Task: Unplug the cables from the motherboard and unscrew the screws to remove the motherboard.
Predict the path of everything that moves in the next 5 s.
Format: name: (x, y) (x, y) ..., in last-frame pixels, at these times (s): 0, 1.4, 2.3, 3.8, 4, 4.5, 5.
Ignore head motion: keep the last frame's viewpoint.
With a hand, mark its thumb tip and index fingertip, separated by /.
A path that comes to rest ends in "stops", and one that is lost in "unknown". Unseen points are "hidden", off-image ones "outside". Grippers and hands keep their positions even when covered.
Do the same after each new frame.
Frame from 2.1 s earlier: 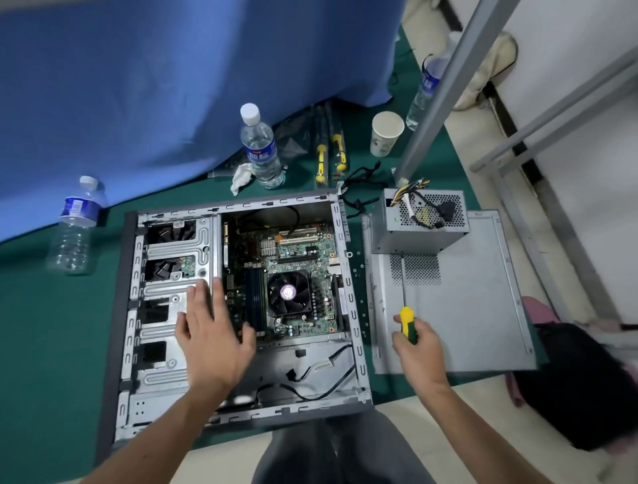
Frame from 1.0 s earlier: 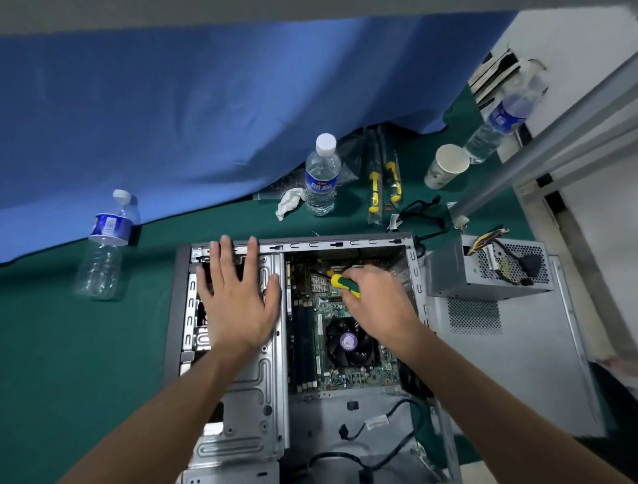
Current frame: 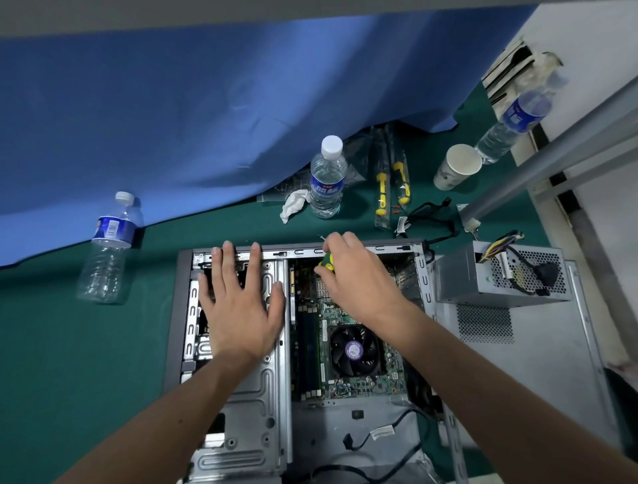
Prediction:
yellow and green screwdriver: (328, 262) (336, 274) (337, 276) (335, 275) (335, 272) stops
right hand: (315, 264)/(327, 252) (357, 282)/(331, 262) (343, 287)/(333, 256) (342, 284)/(333, 256) (335, 268)/(339, 249) (342, 280)/(338, 249) (329, 269)/(338, 248)

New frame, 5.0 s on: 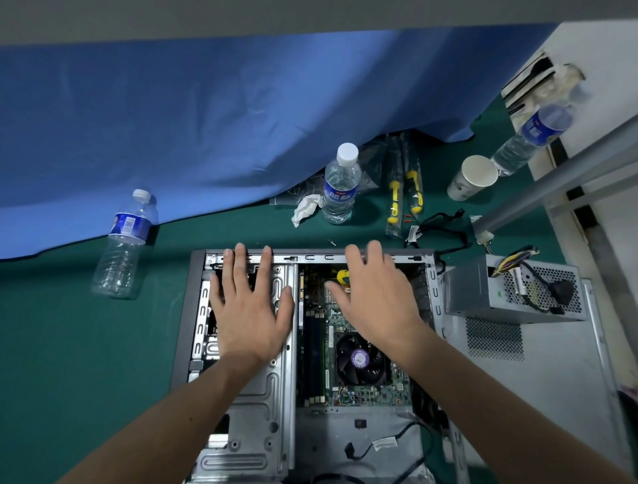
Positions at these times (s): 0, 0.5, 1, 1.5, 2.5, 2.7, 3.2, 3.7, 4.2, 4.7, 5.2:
yellow and green screwdriver: (344, 276) (346, 278) (350, 283) (351, 278) (348, 275) (350, 276) (353, 280) (361, 284) (377, 295) (381, 288) (380, 288)
left hand: (283, 283)/(261, 247) (283, 284)/(262, 247) (283, 283)/(262, 246) (283, 282)/(261, 247) (282, 284)/(261, 247) (283, 284)/(261, 247) (282, 284)/(261, 247) (282, 285)/(261, 248) (286, 281)/(266, 250) (320, 292)/(319, 284) (323, 280)/(320, 280)
right hand: (339, 275)/(350, 255) (350, 279)/(352, 260) (354, 289)/(361, 262) (358, 284)/(354, 263) (356, 281)/(350, 261) (353, 280)/(351, 259) (356, 285)/(359, 265) (364, 288)/(368, 269) (384, 303)/(388, 289) (389, 298)/(393, 286) (388, 297)/(394, 286)

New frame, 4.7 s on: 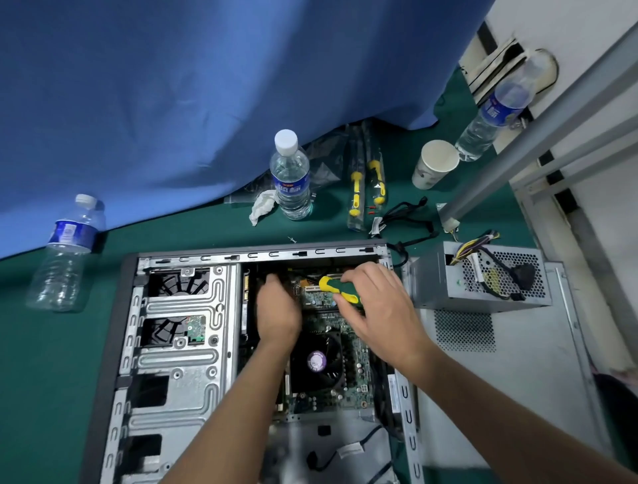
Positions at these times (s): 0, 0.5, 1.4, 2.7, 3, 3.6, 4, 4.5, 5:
yellow and green screwdriver: (331, 284) (331, 284) (330, 286) (301, 280) (299, 277) (289, 270) (278, 273) (279, 275) (286, 279)
left hand: (275, 293)/(276, 285) (281, 280)/(278, 280) (297, 298)/(298, 298) (229, 308)/(227, 273) stops
right hand: (339, 294)/(345, 281) (339, 293)/(346, 281) (337, 295)/(343, 281) (304, 280)/(311, 268) (301, 276)/(309, 264) (282, 268)/(294, 258) (268, 275)/(287, 262) (286, 282)/(277, 254) (281, 277)/(285, 256)

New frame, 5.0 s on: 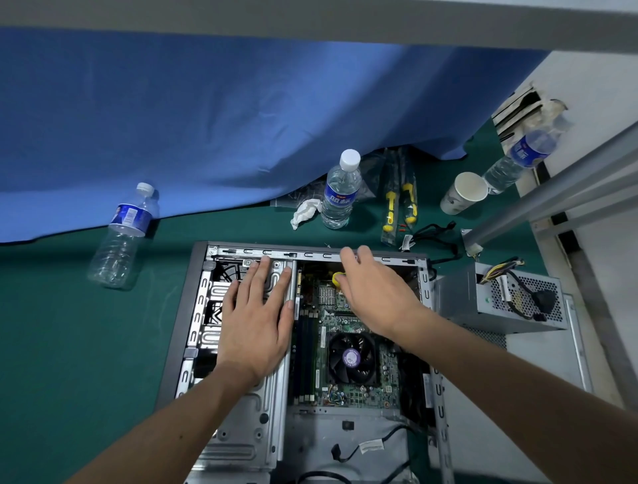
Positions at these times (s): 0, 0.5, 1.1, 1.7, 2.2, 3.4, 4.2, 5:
yellow and green screwdriver: (339, 278) (343, 278) (349, 284) (367, 297) (415, 309) (475, 406) (443, 408) (486, 411)
left hand: (287, 299)/(282, 269) (287, 299)/(283, 268) (287, 299)/(282, 270) (288, 298)/(282, 269) (319, 301)/(307, 257) (419, 420)/(404, 418) (300, 423)/(303, 361) (308, 426)/(303, 373)
right hand: (335, 276)/(339, 258) (353, 288)/(342, 265) (361, 294)/(352, 276) (389, 311)/(370, 283) (435, 332)/(427, 302) (434, 433)/(433, 429) (435, 430)/(438, 443) (472, 419)/(466, 428)

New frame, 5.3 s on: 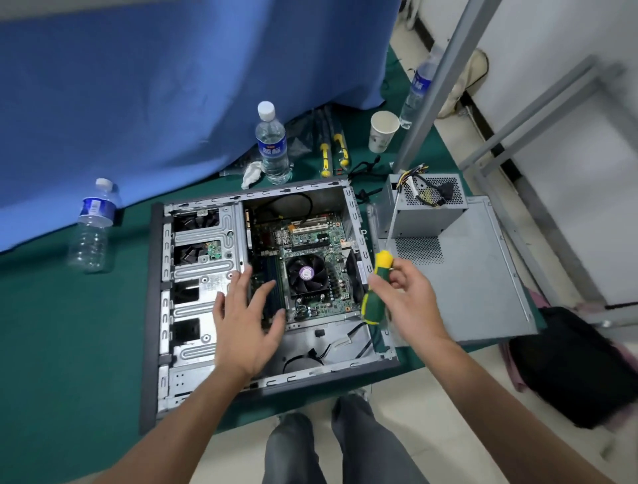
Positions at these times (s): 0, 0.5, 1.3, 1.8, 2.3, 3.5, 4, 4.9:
yellow and green screwdriver: (383, 264) (239, 276) (244, 268) (245, 267) (247, 265) (245, 254) stops
left hand: (283, 307)/(272, 283) (250, 293)/(247, 305) (250, 283)/(238, 285) (250, 284)/(240, 287) (248, 281)/(239, 287) (246, 270)/(236, 273) stops
right hand: (363, 277)/(368, 270) (362, 262)/(355, 261) (383, 291)/(376, 293) (385, 292)/(377, 294) (384, 280)/(387, 291) (278, 315)/(277, 320) (271, 316)/(269, 320) (257, 320)/(251, 321)

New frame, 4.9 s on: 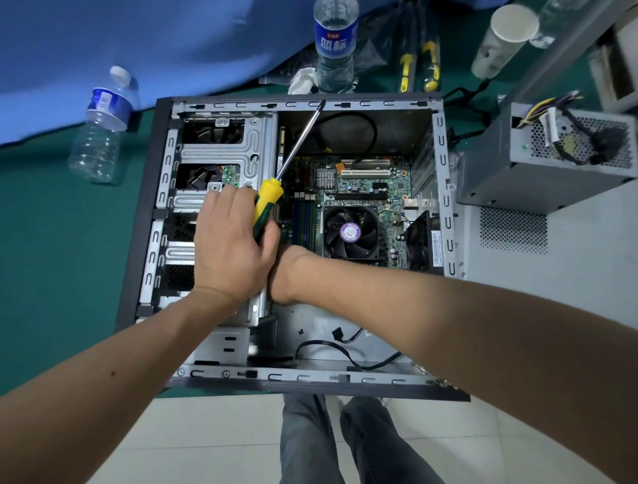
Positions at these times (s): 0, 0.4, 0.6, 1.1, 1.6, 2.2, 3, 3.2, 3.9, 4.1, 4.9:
right hand: (274, 282)/(268, 280) (263, 272)/(272, 280) (264, 263)/(275, 266) (272, 263)/(276, 272) (275, 267)/(285, 276) (279, 257)/(285, 271) (276, 257)/(282, 271) (272, 267)/(281, 278) (273, 261)/(281, 272) (272, 265)/(282, 274) (281, 264)/(288, 271)

